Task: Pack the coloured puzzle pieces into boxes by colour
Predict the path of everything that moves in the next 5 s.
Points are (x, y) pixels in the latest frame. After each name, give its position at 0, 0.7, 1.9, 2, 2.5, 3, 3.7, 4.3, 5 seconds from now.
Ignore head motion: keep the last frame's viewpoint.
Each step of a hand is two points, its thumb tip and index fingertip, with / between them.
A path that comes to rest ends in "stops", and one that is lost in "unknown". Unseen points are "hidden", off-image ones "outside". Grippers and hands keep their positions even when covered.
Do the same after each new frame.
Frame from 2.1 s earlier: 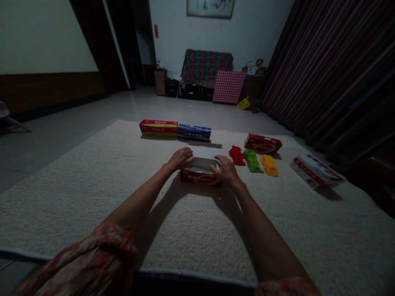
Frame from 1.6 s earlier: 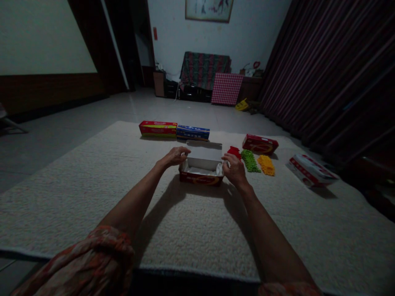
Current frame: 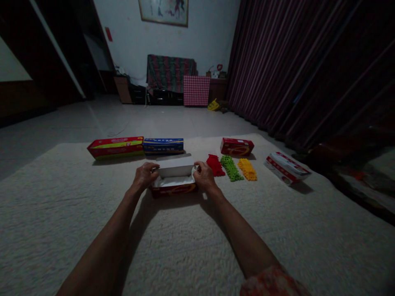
red square frame puzzle piece: hidden hidden (212, 148) (213, 152) (210, 184) (213, 190) (214, 188) (169, 180) (164, 188)
solid red square puzzle piece: hidden hidden (211, 149) (212, 152) (208, 183) (210, 189) stops
right hand: (197, 172)/(193, 164) (213, 153)/(209, 151) (215, 149)/(212, 148) (216, 151)/(213, 150) (213, 190)/(210, 188) (214, 194)/(208, 184) (216, 186)/(214, 181) (170, 184)/(166, 179) (169, 185)/(167, 183)

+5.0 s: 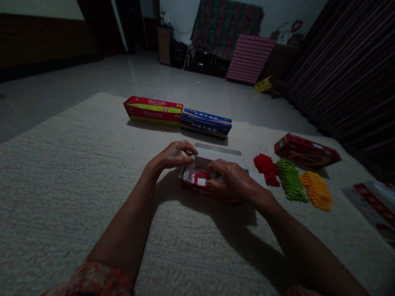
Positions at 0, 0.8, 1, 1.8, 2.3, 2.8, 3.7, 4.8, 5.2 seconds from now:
solid red square puzzle piece: (263, 204) (263, 204) (263, 204) (265, 177) (228, 186) (228, 188) hidden (239, 179) (239, 179)
red triangular puzzle piece: hidden hidden hidden hidden hidden hidden hidden (275, 181) (266, 181)
right hand: (210, 180)/(208, 176) (240, 171)/(235, 178) (281, 191)/(278, 191) (267, 188)/(266, 180) (237, 190)/(234, 181) (250, 181)/(245, 180) unknown

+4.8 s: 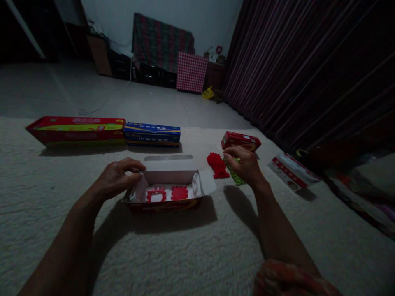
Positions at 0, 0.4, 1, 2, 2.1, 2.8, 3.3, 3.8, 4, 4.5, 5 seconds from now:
red triangular puzzle piece: (220, 175) (219, 175) (218, 175) (220, 189) stops
red toothed puzzle piece: hidden hidden hidden (219, 169) (219, 169) (219, 170) (218, 169) (216, 188) (216, 188) (212, 166) (174, 182)
right hand: (225, 155)/(222, 157) (226, 171)/(222, 168) (224, 174)/(221, 169) (225, 165)/(222, 163) (224, 166)/(222, 163) (226, 169)/(222, 168) (224, 171)/(222, 172) (220, 192)/(215, 180) (220, 195)/(215, 186) (211, 174)/(208, 163) (178, 189)/(172, 182)

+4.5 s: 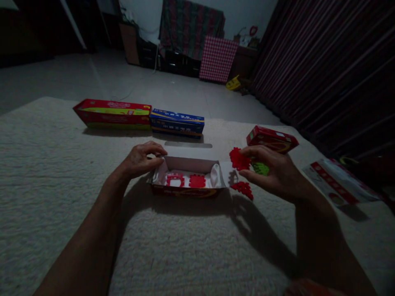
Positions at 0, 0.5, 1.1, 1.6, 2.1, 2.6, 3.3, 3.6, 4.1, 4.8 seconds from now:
red toothed puzzle piece: (241, 162) (197, 174) (174, 178) (175, 181) stops
red square cutout puzzle piece: hidden hidden hidden hidden (242, 164) (241, 164) (241, 159) (202, 170) (198, 178) (198, 181)
right hand: (240, 171)/(237, 159) (200, 181)/(196, 173) (177, 186)/(176, 180) (224, 153)/(222, 155) (249, 163)/(245, 158) (247, 161)/(244, 159) (243, 155)/(241, 154) (209, 166)/(207, 166) (203, 170)/(203, 173) (257, 152)/(253, 152)

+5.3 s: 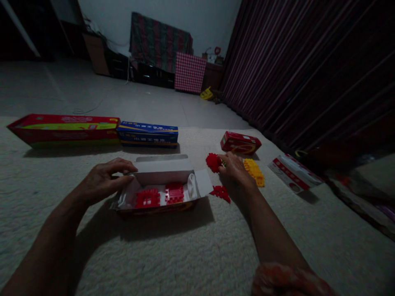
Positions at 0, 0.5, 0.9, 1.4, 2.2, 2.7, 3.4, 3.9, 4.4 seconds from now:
solid red toothed puzzle piece: (215, 164) (215, 173) (214, 181) (213, 176) (215, 175) (193, 170) (146, 198) stops

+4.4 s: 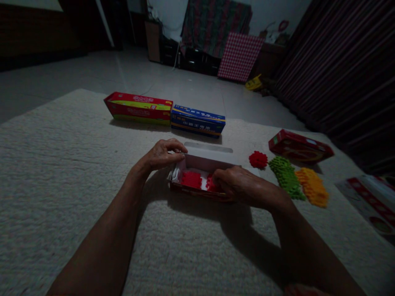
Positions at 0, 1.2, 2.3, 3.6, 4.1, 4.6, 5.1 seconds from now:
solid red toothed puzzle piece: (258, 160) (258, 161) (222, 178) (217, 182) stops
red toothed ring puzzle piece: hidden hidden (262, 162) (256, 162) (257, 153) (193, 174) (191, 178)
right hand: (221, 184)/(220, 190) (264, 162)/(259, 158) (227, 187)/(219, 172) (258, 166)/(255, 163) (256, 159)/(252, 148) (201, 181)/(197, 171) (225, 158)/(222, 149)

